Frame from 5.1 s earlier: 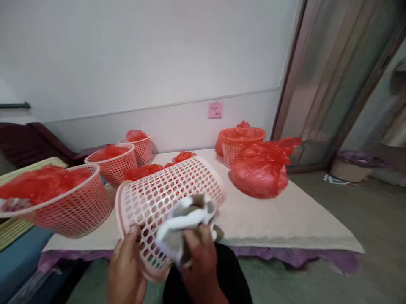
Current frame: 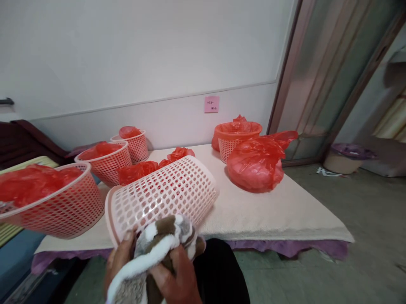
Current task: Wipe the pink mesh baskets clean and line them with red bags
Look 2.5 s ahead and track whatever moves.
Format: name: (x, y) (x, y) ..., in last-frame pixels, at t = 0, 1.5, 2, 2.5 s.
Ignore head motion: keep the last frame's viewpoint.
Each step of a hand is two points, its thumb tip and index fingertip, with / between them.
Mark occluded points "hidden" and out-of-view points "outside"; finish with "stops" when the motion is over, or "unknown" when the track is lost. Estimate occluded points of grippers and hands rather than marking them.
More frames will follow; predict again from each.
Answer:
pink mesh basket: (164, 200) (164, 217) (156, 214) (149, 205)
brown and white striped cloth: (152, 258) (217, 220) (193, 247) (168, 250)
left hand: (134, 230)/(135, 223) (123, 232)/(128, 214) (115, 236)/(120, 221) (125, 214)/(131, 200)
right hand: (157, 272)/(154, 252) (205, 226)/(217, 212) (188, 242)/(198, 224) (157, 283)/(168, 251)

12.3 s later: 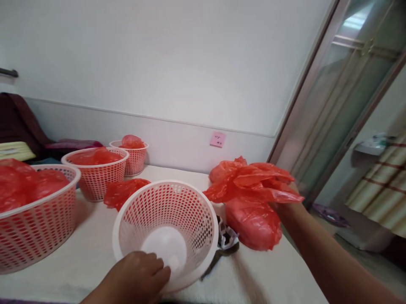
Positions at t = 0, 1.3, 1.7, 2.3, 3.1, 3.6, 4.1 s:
pink mesh basket: (166, 235) (165, 243) stops
red plastic bag: (254, 183) (194, 199) (183, 168) (172, 190) (170, 217) (162, 230) (166, 228)
right hand: (269, 172)/(274, 178) (280, 168)/(281, 141) (245, 171)/(240, 163) (220, 169)/(221, 167) (215, 196)/(208, 194) (204, 232)/(198, 221) (212, 209)/(208, 210)

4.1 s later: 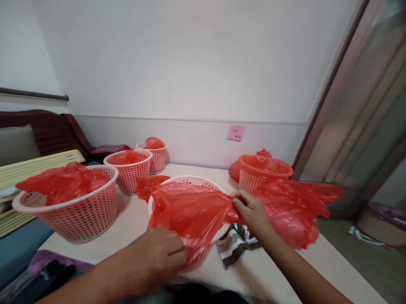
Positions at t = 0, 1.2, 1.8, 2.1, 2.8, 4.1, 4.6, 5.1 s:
pink mesh basket: (189, 226) (189, 226) (189, 226) (191, 224) (191, 218) stops
red plastic bag: (190, 215) (191, 222) (192, 217) (191, 207) (191, 204) (193, 205) (192, 206) (193, 211)
left hand: (181, 262)/(181, 264) (184, 182)/(181, 184) (190, 185)/(185, 190) unknown
right hand: (233, 201)/(229, 201) (222, 183)/(225, 189) (218, 185)/(216, 185) (214, 180)/(214, 181) (210, 177)/(212, 179) (229, 192)/(229, 189) (229, 201)/(226, 198) (230, 216)/(230, 219)

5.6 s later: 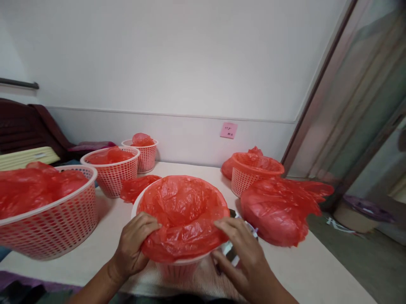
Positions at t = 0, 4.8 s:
red plastic bag: (183, 216) (191, 221)
left hand: (153, 239)/(161, 229) (138, 222)/(142, 216)
right hand: (221, 247)/(217, 229) (214, 266)/(208, 259)

